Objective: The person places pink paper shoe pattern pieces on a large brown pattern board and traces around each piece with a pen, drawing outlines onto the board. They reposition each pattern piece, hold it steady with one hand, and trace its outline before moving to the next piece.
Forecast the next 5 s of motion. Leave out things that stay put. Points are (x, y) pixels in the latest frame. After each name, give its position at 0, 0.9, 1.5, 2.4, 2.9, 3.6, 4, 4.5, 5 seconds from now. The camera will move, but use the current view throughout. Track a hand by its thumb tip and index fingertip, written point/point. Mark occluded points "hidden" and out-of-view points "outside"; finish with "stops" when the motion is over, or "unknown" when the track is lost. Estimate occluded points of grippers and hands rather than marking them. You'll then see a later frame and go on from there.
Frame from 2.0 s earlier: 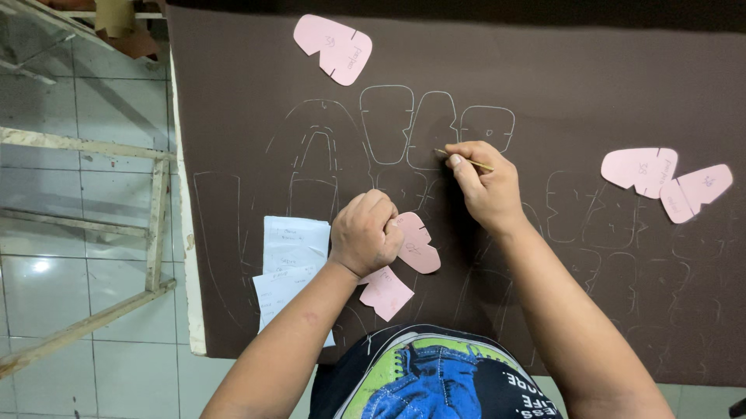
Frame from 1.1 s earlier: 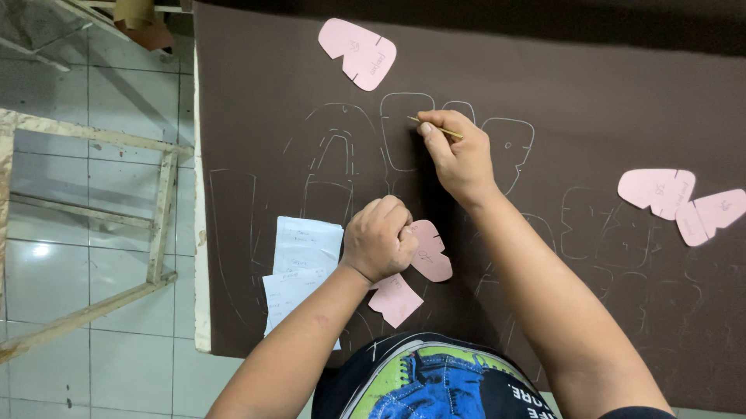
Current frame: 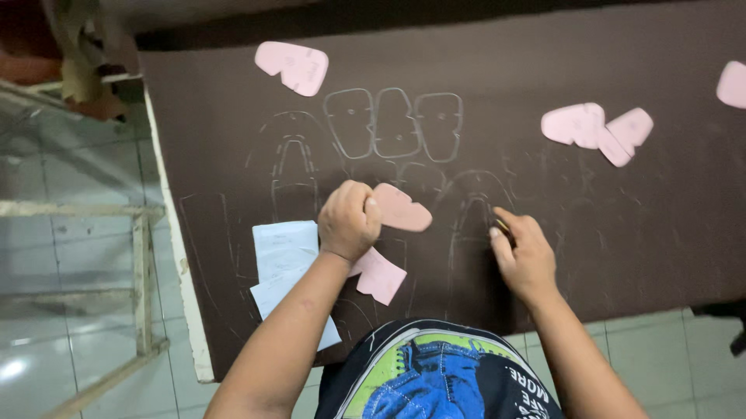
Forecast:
thin yellow pen: (501, 223) (605, 277) (697, 271) outside outside (733, 274) outside (694, 411) outside
pink notched rounded pattern piece: (400, 208) (441, 217) (429, 215) (420, 217) (425, 217) (425, 213) (431, 211) (452, 222) (451, 224)
left hand: (372, 200)/(370, 199) (440, 231)/(433, 218) (458, 231)/(449, 217) (453, 230)/(442, 216) (457, 229)/(446, 215) (462, 227)/(451, 215) (488, 234)/(469, 223) (519, 288)/(514, 261) (558, 339)/(548, 297)
right hand: (494, 232)/(500, 209) (592, 283)/(601, 259) (689, 276)/(706, 260) outside outside (722, 276)/(735, 261) outside (691, 396)/(676, 390) outside/(714, 402)

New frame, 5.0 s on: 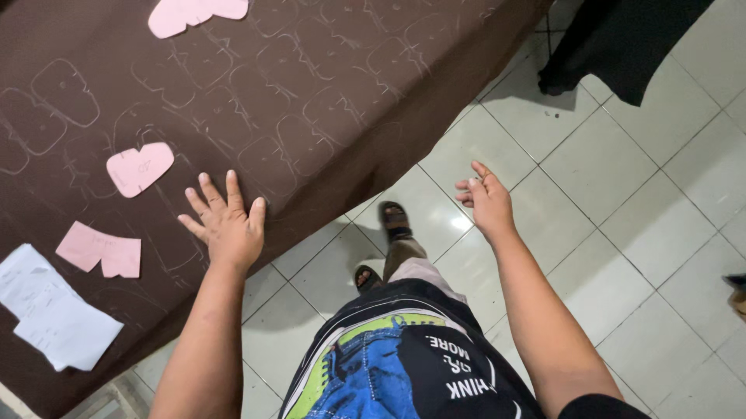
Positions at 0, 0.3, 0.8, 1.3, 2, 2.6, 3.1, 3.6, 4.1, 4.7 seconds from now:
thin yellow pen: (478, 182) (484, 121) (496, 5) (427, 61) (305, 128) (337, 50) outside hidden hidden (45, 38)
pink notched pattern piece with line: (227, 6) (227, 6) (227, 6) (227, 6) (227, 6) (227, 6) (227, 6) outside outside (99, 61)
pink notched tapered pattern piece: (179, 15) (179, 15) (179, 15) (179, 15) (179, 15) (179, 15) (179, 15) (179, 7) (227, 21) (210, 42)
left hand: (263, 201)/(230, 173) (265, 196)/(231, 167) (268, 181)/(231, 156) (261, 182)/(226, 157) (237, 185)/(210, 160) (261, 147)/(230, 121) (224, 114)/(198, 95) (165, 16)/outside (207, 61)/(185, 38) (63, 93)/(29, 84)
right hand: (473, 176)/(469, 161) (481, 119)/(477, 114) (483, 4)/outside (421, 62)/(415, 44) (307, 133)/(291, 121) (336, 60)/(330, 49) outside outside outside (71, 41)/(43, 41)

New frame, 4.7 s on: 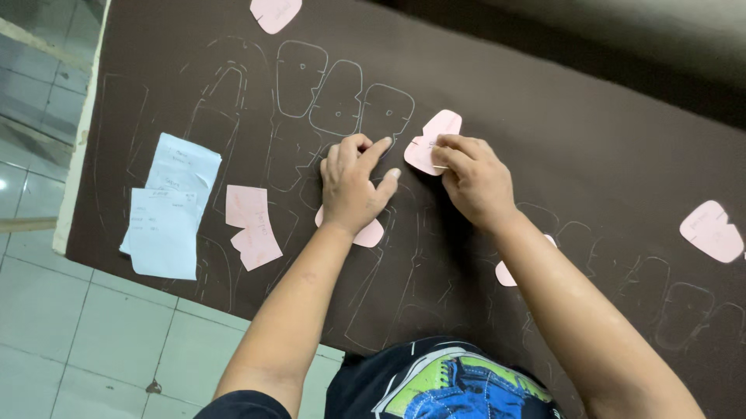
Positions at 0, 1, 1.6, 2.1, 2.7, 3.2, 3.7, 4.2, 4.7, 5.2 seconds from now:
thin yellow pen: (441, 148) (456, 108) (451, 109) (448, 113) (444, 115) stops
pink notched pattern piece with line: (431, 142) (418, 145) (416, 148) stops
left hand: (395, 175)/(387, 143) (398, 173)/(389, 150) (396, 172)/(386, 161) stops
right hand: (449, 167)/(438, 152) (436, 127)/(439, 117) (434, 132)/(435, 117) (432, 133)/(434, 119) (432, 135)/(436, 123) stops

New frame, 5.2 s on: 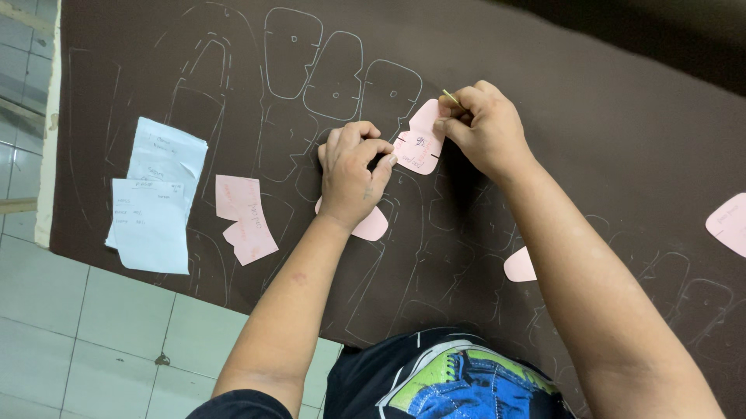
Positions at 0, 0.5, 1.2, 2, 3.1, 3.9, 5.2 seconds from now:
thin yellow pen: (451, 98) (453, 110) (480, 115) (483, 122) (426, 180) (463, 119) (461, 121)
pink notched pattern piece with line: (421, 137) (452, 93) (430, 129) (432, 128) (427, 132) (422, 138) (422, 137)
left hand: (394, 161)/(390, 154) (391, 162)/(388, 143) (408, 165)/(400, 135) (409, 163)/(400, 145) (381, 155)/(381, 129) (409, 174)/(396, 146) (402, 165)/(394, 147)
right hand: (441, 125)/(446, 110) (455, 124)/(455, 116) (466, 132)/(463, 118) (468, 137)/(465, 117) (436, 168)/(435, 165) (460, 138)/(454, 110) (441, 153)/(453, 105)

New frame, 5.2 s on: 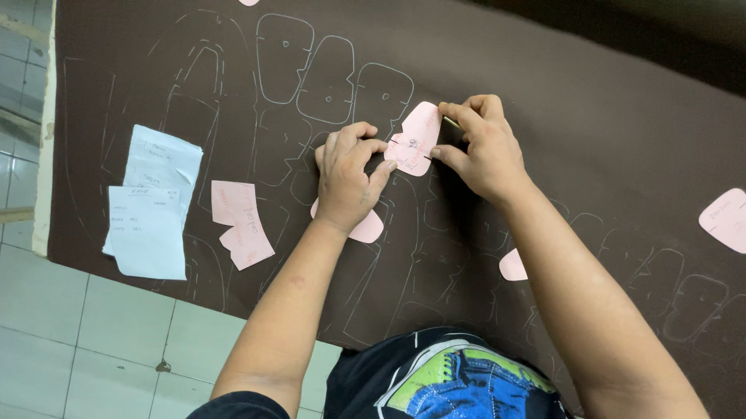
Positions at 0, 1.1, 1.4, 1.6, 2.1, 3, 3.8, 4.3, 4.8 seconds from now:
thin yellow pen: (452, 122) (451, 123) (457, 123) (452, 114) (453, 111) (462, 91) (426, 102) (426, 100) (417, 89)
left hand: (394, 167)/(386, 149) (394, 168)/(400, 151) (396, 167)/(408, 149) (395, 168)/(398, 145) (392, 169)/(390, 164) (457, 197)/(425, 158) (457, 193)/(426, 152) stops
right hand: (433, 155)/(443, 107) (441, 147)/(443, 110) (443, 151)/(447, 111) (442, 139)/(444, 111) (438, 139)/(445, 108) (462, 83)/(451, 86) (421, 133)/(421, 97) (420, 133)/(423, 98) (408, 101)/(410, 97)

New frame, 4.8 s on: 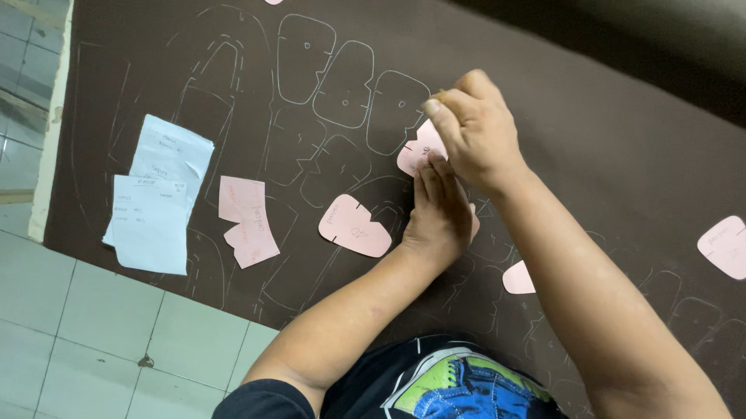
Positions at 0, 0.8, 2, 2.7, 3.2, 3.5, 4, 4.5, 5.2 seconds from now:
thin yellow pen: (439, 99) (414, 129) (435, 107) (458, 95) (471, 134) (459, 166) (458, 167) (454, 182) (411, 165)
pink notched pattern piece with line: (423, 147) (411, 158) (417, 150) (426, 139) (437, 142) (435, 145) (437, 147) (436, 148) (439, 133)
left hand: (469, 207)/(442, 161) (466, 208)/(444, 169) (464, 201)/(439, 160) (456, 196)/(440, 162) (428, 157)/(437, 152) (428, 136)/(433, 149) (433, 122)/(430, 151) (437, 111)/(430, 148) (424, 106)/(434, 145)
right hand: (430, 111)/(431, 106) (405, 138)/(411, 134) (422, 118)/(425, 115) (445, 102)/(448, 98) (463, 136)/(467, 129) (455, 169)/(458, 161) (452, 171)/(453, 164) (447, 186)/(448, 177) (409, 171)/(406, 159)

